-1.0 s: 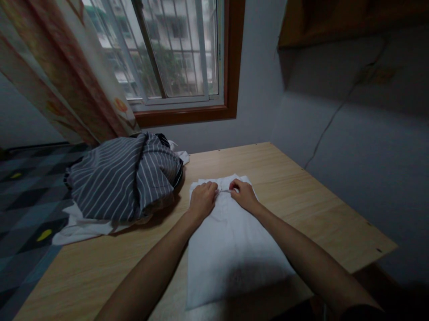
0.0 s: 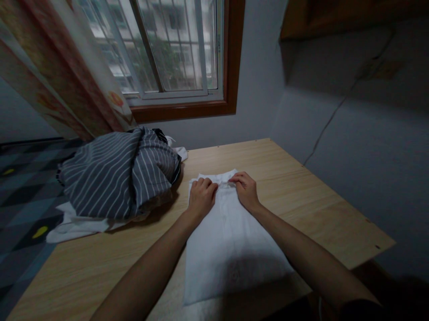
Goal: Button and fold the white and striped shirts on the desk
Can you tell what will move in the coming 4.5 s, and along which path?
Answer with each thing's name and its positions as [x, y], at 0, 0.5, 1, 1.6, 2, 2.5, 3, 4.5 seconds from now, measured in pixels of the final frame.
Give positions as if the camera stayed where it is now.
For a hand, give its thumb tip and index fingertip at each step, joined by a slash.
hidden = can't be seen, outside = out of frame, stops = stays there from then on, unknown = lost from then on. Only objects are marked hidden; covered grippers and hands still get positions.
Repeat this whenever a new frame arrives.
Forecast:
right hand: [237, 182]/[229, 183] [236, 183]/[230, 182] [227, 186]/[223, 187] [225, 186]/[223, 185] [222, 188]/[224, 188] [224, 188]/[225, 190] [224, 188]/[221, 190] [225, 191]/[225, 194]

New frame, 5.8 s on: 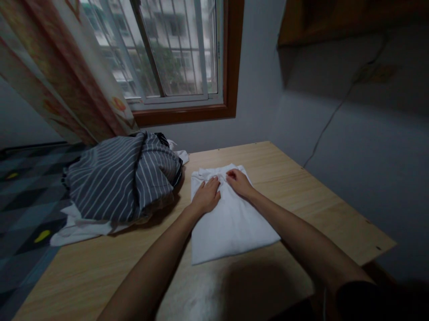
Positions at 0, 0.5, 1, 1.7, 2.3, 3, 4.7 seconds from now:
white button-up shirt: [228, 214] [223, 200] [222, 201] [222, 200] [222, 201] [222, 198] [222, 176]
left hand: [218, 194]/[222, 184] [216, 189]/[219, 189] [218, 192]/[219, 193] [220, 191]/[219, 192] [220, 190]/[220, 192] [216, 188]/[215, 187] [222, 196]/[220, 199]
right hand: [228, 179]/[227, 177] [224, 194]/[223, 192] [223, 193]/[224, 194] [221, 191]/[222, 194] [224, 191]/[223, 194] [228, 184]/[227, 188] [226, 195]/[227, 198]

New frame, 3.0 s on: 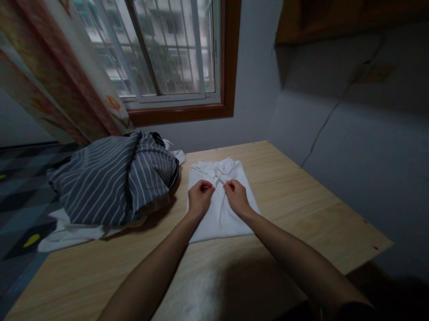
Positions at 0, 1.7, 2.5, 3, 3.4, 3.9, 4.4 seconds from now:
white button-up shirt: [219, 199] [219, 176] [218, 175] [216, 173] [222, 171] [242, 221] [229, 234]
left hand: [213, 188]/[212, 188] [219, 197]/[217, 200] [219, 199]/[219, 198] [211, 191]/[211, 192] [205, 196]/[205, 189] [197, 159]/[191, 158] [213, 190]/[214, 191]
right hand: [225, 185]/[224, 189] [223, 196]/[224, 199] [223, 197]/[222, 200] [238, 196]/[235, 188] [242, 178]/[241, 177] [251, 138]/[252, 136] [221, 188]/[221, 188]

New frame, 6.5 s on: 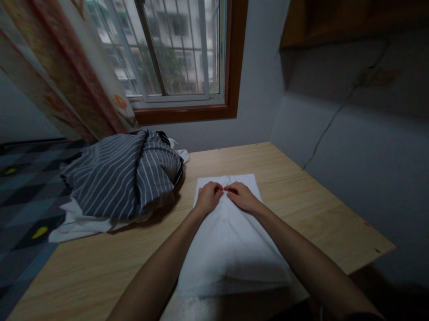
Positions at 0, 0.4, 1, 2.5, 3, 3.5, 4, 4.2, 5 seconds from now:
white button-up shirt: [231, 235] [229, 232] [226, 212] [227, 210] [226, 209] [229, 209] [230, 159] [232, 189] [235, 180]
left hand: [221, 192]/[222, 191] [220, 189]/[220, 190] [214, 178]/[212, 175] [222, 204]/[224, 203] [204, 190]/[201, 187] [212, 179]/[213, 176] [201, 171]/[203, 181] unknown
right hand: [228, 194]/[223, 191] [228, 207]/[224, 194] [228, 193]/[226, 190] [227, 200]/[225, 203] [241, 191]/[246, 182] [244, 181]/[241, 180] [256, 170]/[254, 173] [260, 193]/[260, 199] [281, 167]/[273, 163]

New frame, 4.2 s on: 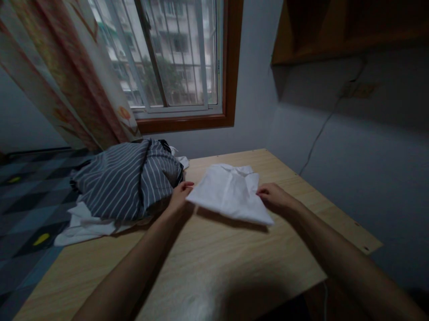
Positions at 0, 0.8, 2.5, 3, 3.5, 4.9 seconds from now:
white button-up shirt: [230, 193] [231, 183] [220, 206] [222, 206] [244, 160] [215, 158]
right hand: [256, 197]/[256, 202] [272, 170]/[265, 168] unknown

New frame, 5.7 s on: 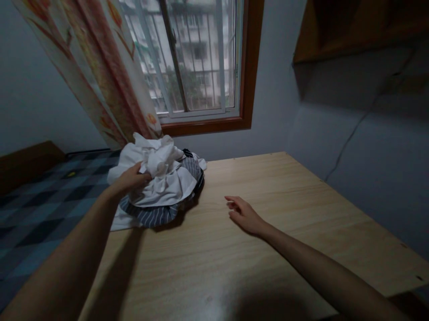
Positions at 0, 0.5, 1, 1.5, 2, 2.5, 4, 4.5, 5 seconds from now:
white button-up shirt: [187, 165] [156, 168] [156, 168] [156, 168] [156, 168] [156, 168] [242, 192] [233, 189] [250, 186]
right hand: [232, 214]/[225, 199] [305, 182]/[297, 177] [265, 249]/[253, 211] [264, 249]/[252, 211] unknown

